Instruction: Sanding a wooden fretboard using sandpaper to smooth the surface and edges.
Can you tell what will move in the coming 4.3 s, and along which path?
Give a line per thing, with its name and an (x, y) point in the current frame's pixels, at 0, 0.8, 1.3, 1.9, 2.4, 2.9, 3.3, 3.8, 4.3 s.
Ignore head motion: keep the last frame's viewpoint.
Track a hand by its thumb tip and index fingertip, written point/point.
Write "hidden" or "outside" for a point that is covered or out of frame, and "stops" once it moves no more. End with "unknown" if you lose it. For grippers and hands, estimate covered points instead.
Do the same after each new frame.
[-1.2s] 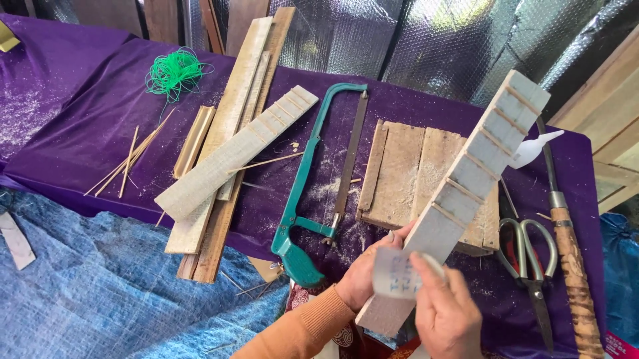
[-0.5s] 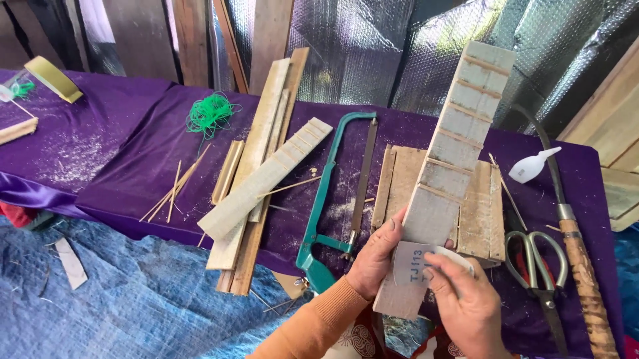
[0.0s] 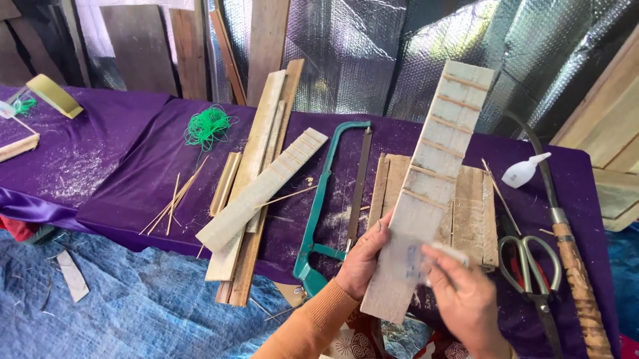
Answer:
pale wooden fretboard: (429, 189) (445, 189) (442, 188) (441, 195) (439, 192) (434, 190) (444, 192) (449, 192) (450, 195)
folded sandpaper marked TJ113: (417, 261) (423, 263) (421, 262) (421, 260) (414, 273) (409, 278) (424, 257) (429, 234) (423, 237)
left hand: (385, 227)/(403, 205) (399, 226)/(413, 210) (396, 224)/(411, 208) (397, 226)/(411, 211) (395, 224)/(411, 208) (392, 223)/(413, 202) (400, 226)/(414, 211) (406, 226)/(427, 225) (413, 232)/(432, 233)
right hand: (430, 274)/(428, 255) (435, 276)/(437, 257) (437, 277)/(436, 257) (435, 272)/(433, 253) (425, 286)/(422, 268) (419, 289)/(418, 271) (438, 268)/(436, 252) (438, 242)/(440, 226) (432, 244)/(432, 228)

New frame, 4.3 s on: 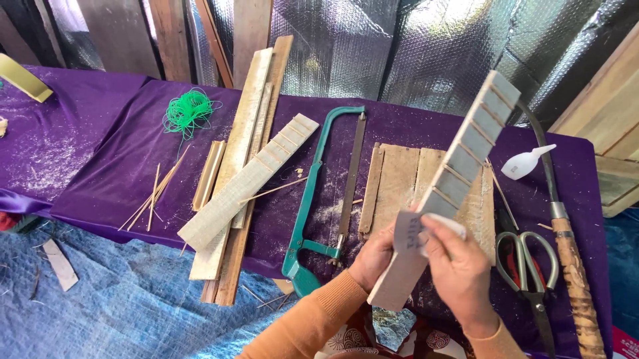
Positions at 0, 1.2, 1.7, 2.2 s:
pale wooden fretboard: (446, 187) (443, 186) (425, 177) (424, 178)
folded sandpaper marked TJ113: (416, 232) (416, 230) (406, 273) (406, 271)
left hand: (406, 226)/(426, 227) (405, 218)/(419, 214) (388, 200)/(413, 184) (387, 205)/(412, 188)
right hand: (426, 239)/(427, 223) (423, 240)/(425, 223) (417, 288)/(416, 269) (416, 279)/(413, 262)

